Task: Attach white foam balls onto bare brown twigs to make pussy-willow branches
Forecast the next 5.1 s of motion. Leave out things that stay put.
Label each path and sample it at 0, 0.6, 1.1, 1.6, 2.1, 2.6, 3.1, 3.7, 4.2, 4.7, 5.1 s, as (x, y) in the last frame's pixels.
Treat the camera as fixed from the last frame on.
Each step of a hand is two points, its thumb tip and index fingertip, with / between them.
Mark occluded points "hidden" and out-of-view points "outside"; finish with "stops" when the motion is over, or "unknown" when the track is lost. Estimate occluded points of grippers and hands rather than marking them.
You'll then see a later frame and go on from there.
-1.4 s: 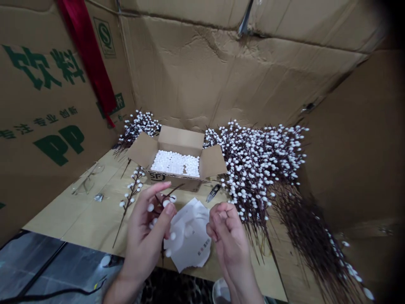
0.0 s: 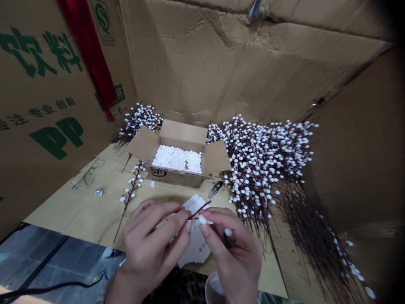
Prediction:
brown twig with white foam balls: (177, 230) (183, 225) (186, 227) (190, 226) (197, 226) (194, 225) (183, 238) (184, 238) (192, 236) stops
white foam ball: (202, 220) (202, 219) (202, 220) (207, 220) (212, 220) (208, 220) (205, 219) (200, 222) (206, 228) (202, 221) (203, 222)
white foam ball: (228, 231) (232, 234) (229, 231) (232, 232) (236, 232) (231, 230) (229, 229) (223, 213) (219, 201) (200, 202) (199, 207)
left hand: (181, 219)/(193, 220) (185, 220)/(196, 220) (189, 223)/(198, 223) (192, 223)/(202, 222) (198, 225)/(213, 224) (196, 225)/(210, 227) (193, 218)/(208, 218) (195, 216)/(205, 219) (204, 218)/(205, 224) (202, 214)/(204, 227) (202, 216)/(201, 234)
right hand: (199, 222)/(203, 218) (203, 222)/(201, 224) (200, 222)/(201, 222) (203, 223)/(206, 222) (209, 222)/(213, 223) (205, 222)/(207, 223) (203, 222)/(203, 216) (224, 206)/(222, 189) (217, 201)/(219, 198) (201, 205)/(201, 201) (198, 210)/(197, 204)

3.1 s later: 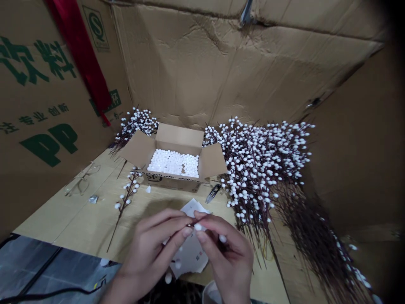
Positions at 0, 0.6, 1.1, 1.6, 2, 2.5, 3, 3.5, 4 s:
brown twig with white foam balls: (175, 249) (175, 250) (183, 247) (185, 242) (184, 244) (185, 242) (183, 241) (188, 239) (218, 249)
white foam ball: (198, 227) (193, 232) (199, 238) (195, 229) (196, 231) (196, 233) (194, 234) (208, 223) (247, 238)
white foam ball: (223, 238) (217, 220) (213, 207) (193, 210) (192, 214) (191, 219) (189, 222) (200, 214) (235, 229)
left hand: (186, 226)/(201, 226) (187, 225)/(199, 228) (197, 227)/(199, 233) (195, 222)/(198, 236) (195, 224)/(195, 244) (194, 222)/(194, 239) (193, 227)/(195, 240) (203, 217)/(201, 222) (226, 233)/(239, 229)
right hand: (196, 231)/(196, 225) (220, 213)/(218, 194) (210, 208)/(214, 204) (194, 213)/(194, 208) (191, 217)/(190, 211) (193, 221)/(188, 215) (192, 228)/(185, 221) (218, 218)/(213, 211) (199, 268)/(200, 254)

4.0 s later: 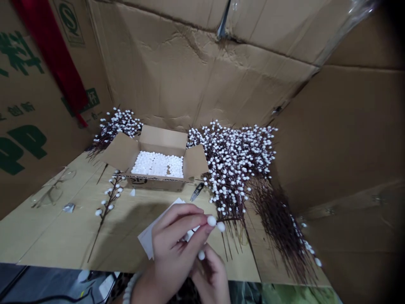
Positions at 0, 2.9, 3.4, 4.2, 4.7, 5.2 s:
finished pussy-willow branch: hidden hidden hidden hidden (253, 168) (253, 184)
right hand: (183, 261)/(184, 249) (258, 197)/(255, 194) (272, 197)/(270, 196) (271, 201)/(265, 201) (266, 209)/(262, 213) (257, 224)/(246, 222)

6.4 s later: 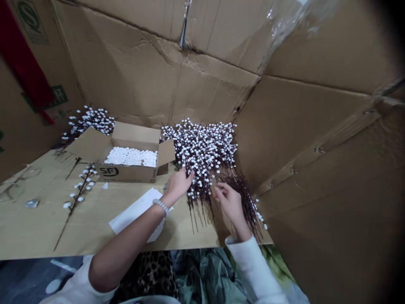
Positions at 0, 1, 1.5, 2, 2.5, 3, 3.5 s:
finished pussy-willow branch: (206, 169) (192, 165) (210, 133) (210, 152) hidden hidden hidden
left hand: (192, 173)/(188, 168) (194, 165)/(192, 161) (199, 139)/(195, 136) unknown
right hand: (216, 186)/(215, 185) (195, 171)/(194, 182) (207, 151)/(208, 153) (215, 166)/(216, 170) (237, 197)/(245, 192) (237, 185)/(237, 164) (245, 266)/(260, 228)

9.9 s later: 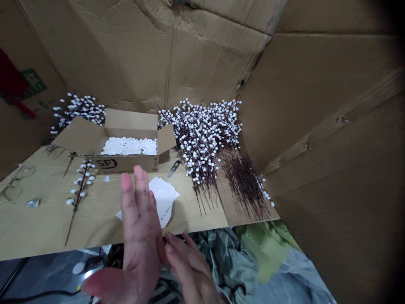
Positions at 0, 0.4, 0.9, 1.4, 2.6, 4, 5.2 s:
left hand: (75, 287)/(127, 178) (153, 234)/(171, 190) (154, 268)/(197, 208) (213, 260)/(196, 222) (198, 221)/(171, 226) outside (216, 265)/(222, 249)
right hand: (166, 286)/(163, 248) (171, 265)/(187, 225) (221, 223)/(214, 234) (214, 236)/(208, 250) (200, 229)/(199, 234) (238, 146)/(241, 143) (246, 188)/(259, 178)

